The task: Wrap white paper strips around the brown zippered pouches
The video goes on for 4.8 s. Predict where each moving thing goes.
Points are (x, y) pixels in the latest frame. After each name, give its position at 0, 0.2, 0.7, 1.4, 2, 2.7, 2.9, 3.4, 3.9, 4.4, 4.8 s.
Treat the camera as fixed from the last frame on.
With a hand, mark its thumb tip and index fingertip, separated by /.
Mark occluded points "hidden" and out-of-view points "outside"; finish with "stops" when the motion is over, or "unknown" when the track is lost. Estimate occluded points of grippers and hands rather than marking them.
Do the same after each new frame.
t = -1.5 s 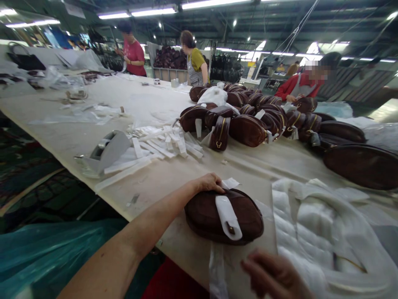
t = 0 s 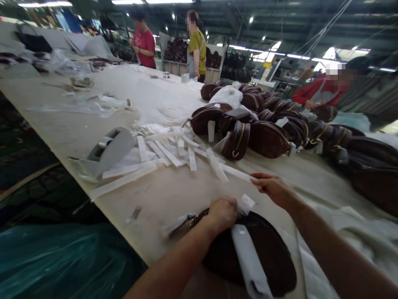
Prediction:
brown zippered pouch: (248, 252) (243, 251) (245, 253) (248, 257) (247, 258) (248, 260) (245, 259) (245, 258) (245, 259) (245, 258) (247, 260)
white paper wrapping strip: (246, 203) (242, 201) (233, 194) (232, 185) (233, 188) (234, 190) (230, 194) (229, 193) (225, 191) (247, 188) (247, 229)
narrow white paper strip: (233, 171) (252, 191) (246, 187) (208, 206) stops
left hand: (239, 217)/(235, 211) (239, 215)/(230, 202) (244, 214)/(229, 206) (248, 214)/(232, 208) (245, 216)/(234, 213) (245, 216)/(234, 210) (243, 217)/(234, 209) (244, 216)/(233, 209) (243, 217)/(234, 211) (243, 217)/(231, 203) (236, 217)/(231, 210)
right hand: (249, 182)/(247, 181) (272, 198)/(268, 195) (269, 205)/(265, 201) (261, 219)/(256, 221) (250, 211)/(254, 224) (231, 195)/(235, 197) (233, 200)/(235, 198) (229, 196)/(233, 190) (226, 196)/(233, 202) (243, 197)/(245, 201) (248, 225)/(241, 227)

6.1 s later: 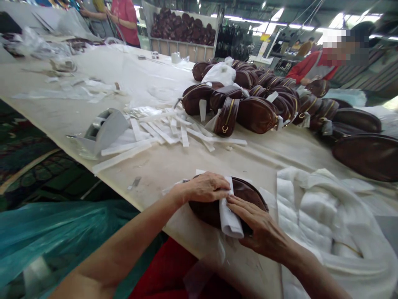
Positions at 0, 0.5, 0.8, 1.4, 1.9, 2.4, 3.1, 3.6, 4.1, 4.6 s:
brown zippered pouch: (229, 203) (226, 201) (227, 196) (229, 196) (229, 196) (229, 198) (229, 199) (229, 200) (226, 198) (226, 196)
white paper wrapping strip: (226, 191) (227, 192) (228, 188) (229, 189) (228, 189) (229, 198) (228, 210) (231, 214) (228, 198) (227, 179)
left hand: (223, 194)/(231, 190) (217, 216)/(229, 203) (219, 215)/(229, 205) (215, 218)/(228, 216) (234, 233)/(233, 211) (231, 230)/(229, 217) (231, 229)/(232, 217) (228, 223)/(231, 218) (217, 228)/(226, 220) (235, 204)/(233, 199)
right hand: (243, 229)/(226, 206) (248, 226)/(225, 208) (239, 218)/(228, 207) (240, 221)/(228, 209) (235, 223)/(228, 208) (246, 232)/(232, 219) (225, 279)/(212, 268) (255, 292)/(235, 273) (232, 186)/(232, 191) (226, 183)/(227, 190)

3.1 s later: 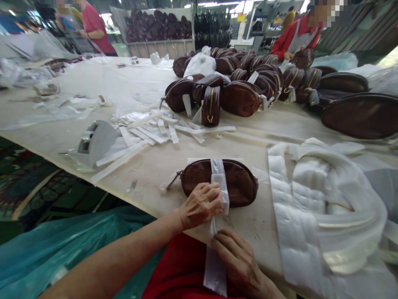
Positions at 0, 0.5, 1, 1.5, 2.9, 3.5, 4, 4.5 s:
white paper wrapping strip: (220, 193) (221, 195) (218, 181) (216, 165) (223, 181) (221, 179) stops
left hand: (224, 209)/(224, 198) (221, 204)/(223, 199) (212, 211)/(220, 202) (224, 186)/(223, 182) (223, 190)/(228, 179) (225, 187)/(227, 180) (225, 189)/(224, 180) (225, 190)/(223, 178)
right hand: (221, 251)/(210, 245) (239, 253)/(224, 243) (219, 170)/(220, 174) (216, 169)/(218, 175) outside outside (246, 182)/(249, 191) (217, 165)/(219, 169)

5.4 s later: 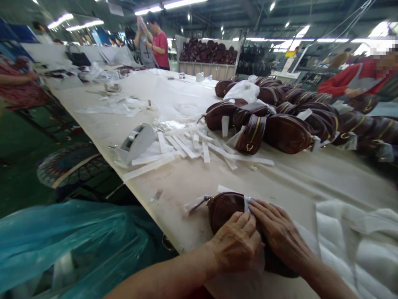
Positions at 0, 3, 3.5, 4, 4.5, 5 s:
brown zippered pouch: hidden hidden hidden hidden (273, 230) (259, 213)
left hand: (264, 245)/(259, 230) (274, 199)/(272, 198) (277, 190)/(275, 196) unknown

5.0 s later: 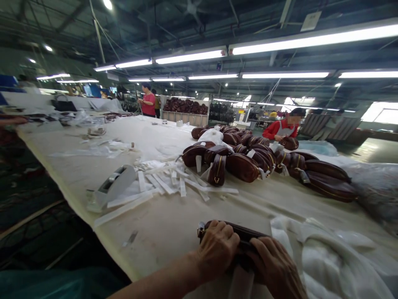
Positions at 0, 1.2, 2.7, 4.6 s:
brown zippered pouch: (239, 247) (226, 251) (218, 232) (229, 248)
brown zippered pouch: (217, 170) (217, 170) (251, 181) (253, 183)
left hand: (242, 247)/(234, 243) (228, 247)/(220, 231) (229, 236)/(227, 228) (231, 244)/(229, 231)
right hand: (250, 250)/(249, 241) (232, 244)/(239, 244) (269, 191)/(274, 182) outside

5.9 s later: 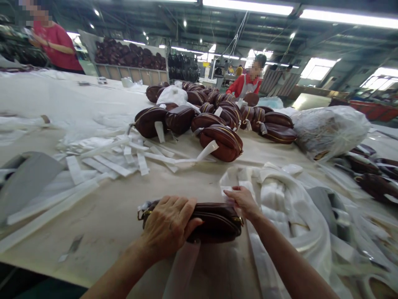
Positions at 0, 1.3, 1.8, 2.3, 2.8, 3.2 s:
brown zippered pouch: (194, 222) (200, 227) (189, 208) (198, 205) (198, 217) (197, 218)
white paper wrapping strip: (239, 189) (178, 195) (175, 158) (193, 162) (199, 171) (195, 164)
left hand: (201, 218)/(196, 204) (193, 219)/(197, 209) (185, 184)/(186, 175) (198, 184)/(190, 179) (202, 182)/(197, 185) (200, 175)/(200, 178)

